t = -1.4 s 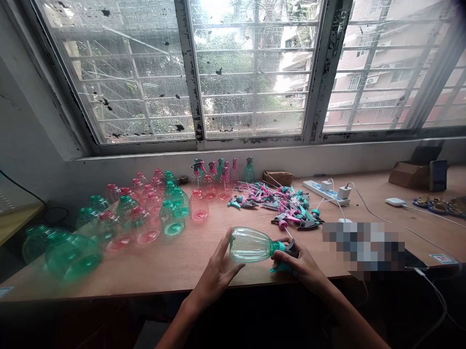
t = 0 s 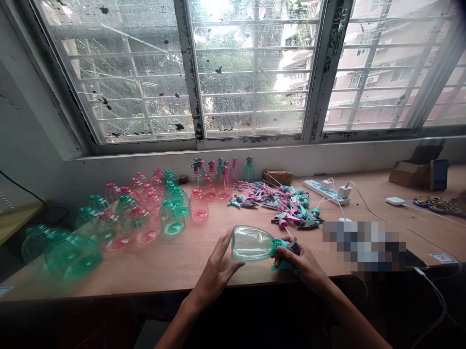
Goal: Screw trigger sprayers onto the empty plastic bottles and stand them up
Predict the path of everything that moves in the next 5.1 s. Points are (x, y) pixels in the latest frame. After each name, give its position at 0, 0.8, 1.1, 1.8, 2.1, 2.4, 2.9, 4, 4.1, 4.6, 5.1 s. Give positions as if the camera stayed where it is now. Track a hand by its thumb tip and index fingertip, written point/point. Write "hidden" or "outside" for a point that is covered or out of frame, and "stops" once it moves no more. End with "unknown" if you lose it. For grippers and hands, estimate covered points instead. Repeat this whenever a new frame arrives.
pale green plastic bottle: (253, 244) (250, 242) (252, 240) (250, 240) (252, 239) (250, 242) (251, 242) (254, 242) (254, 243) (246, 265) (247, 276)
teal and grey trigger sprayer: (286, 252) (284, 253) (285, 251) (284, 255) (285, 253) (285, 255) (285, 256) (286, 256) (287, 255) (284, 264) (288, 275)
left hand: (242, 260)/(235, 229) (240, 257)/(233, 229) (238, 256)/(234, 235) (235, 254)/(232, 234) (237, 255)/(235, 237) (234, 253)/(235, 248) (237, 255)/(236, 240) (237, 256)/(238, 243) (238, 258)/(239, 244) (238, 265)/(238, 240) (250, 314)/(252, 266)
right hand: (278, 247)/(277, 245) (277, 249)/(276, 250) (278, 245)/(277, 244) (275, 249)/(277, 249) (276, 248)/(277, 248) (275, 249)/(275, 250) (276, 250)/(275, 255) (280, 241)/(274, 261) (282, 239)/(276, 261) (276, 250)/(274, 271) (277, 253)/(276, 276)

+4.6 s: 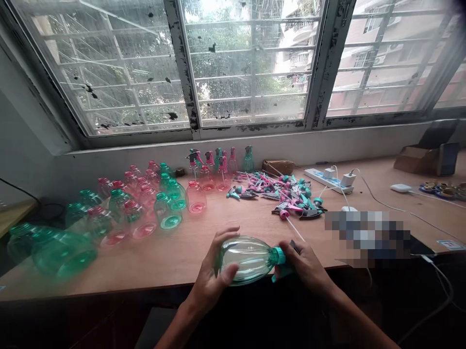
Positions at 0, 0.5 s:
pale green plastic bottle: (245, 261) (246, 274)
teal and grey trigger sprayer: (285, 258) (290, 270)
left hand: (236, 262)/(235, 235) (249, 317)/(251, 263)

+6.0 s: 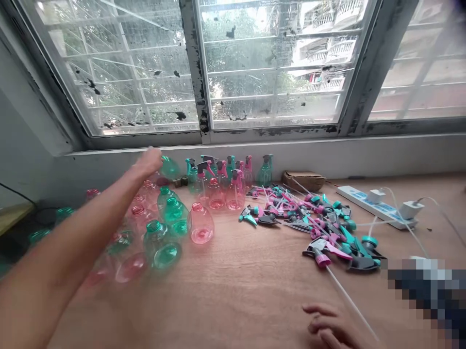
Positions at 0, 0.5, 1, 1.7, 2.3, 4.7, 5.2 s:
green plastic bottle: (167, 168) (140, 212) outside (270, 338) (290, 348) (286, 323) (285, 322)
teal and grey trigger sprayer: (249, 215) (249, 215) (251, 216) outside outside outside outside
left hand: (168, 158)/(165, 153) (124, 154)/(125, 153) outside/(284, 320) outside/(269, 303) outside/(268, 303) unknown

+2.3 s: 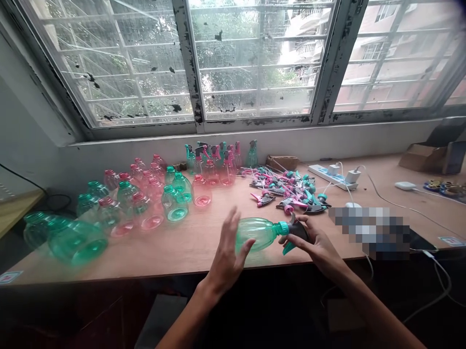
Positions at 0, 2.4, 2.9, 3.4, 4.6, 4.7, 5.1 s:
right hand: (289, 234)/(291, 225) (283, 235)/(283, 234) (283, 236)/(283, 234) (284, 238)/(284, 235) (279, 234)/(279, 232) stops

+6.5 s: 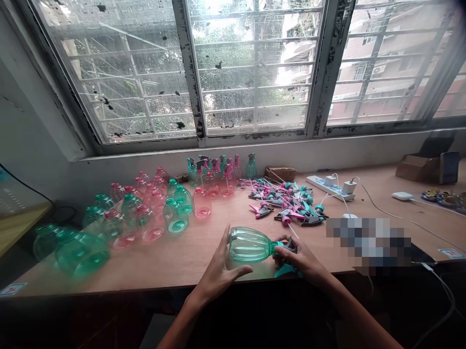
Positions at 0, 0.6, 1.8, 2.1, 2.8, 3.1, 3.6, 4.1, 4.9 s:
left hand: (250, 266)/(229, 224) (248, 261)/(233, 225) (253, 267)/(235, 227) (251, 268)/(234, 225) (251, 265)/(241, 230) stops

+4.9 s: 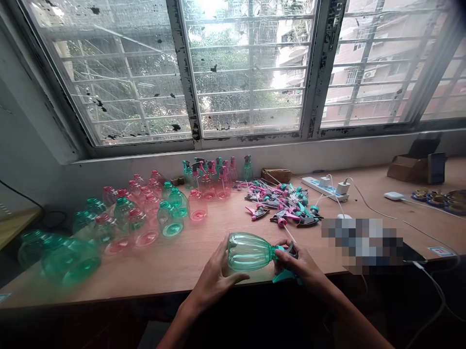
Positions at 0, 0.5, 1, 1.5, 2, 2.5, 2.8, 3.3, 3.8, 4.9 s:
left hand: (248, 275)/(233, 231) (247, 275)/(235, 233) (246, 275)/(233, 233) (246, 274)/(233, 232) (247, 273)/(236, 233) (244, 268)/(234, 231) (244, 268)/(233, 232) (246, 269)/(233, 231) (243, 265)/(228, 229) (246, 271)/(236, 232)

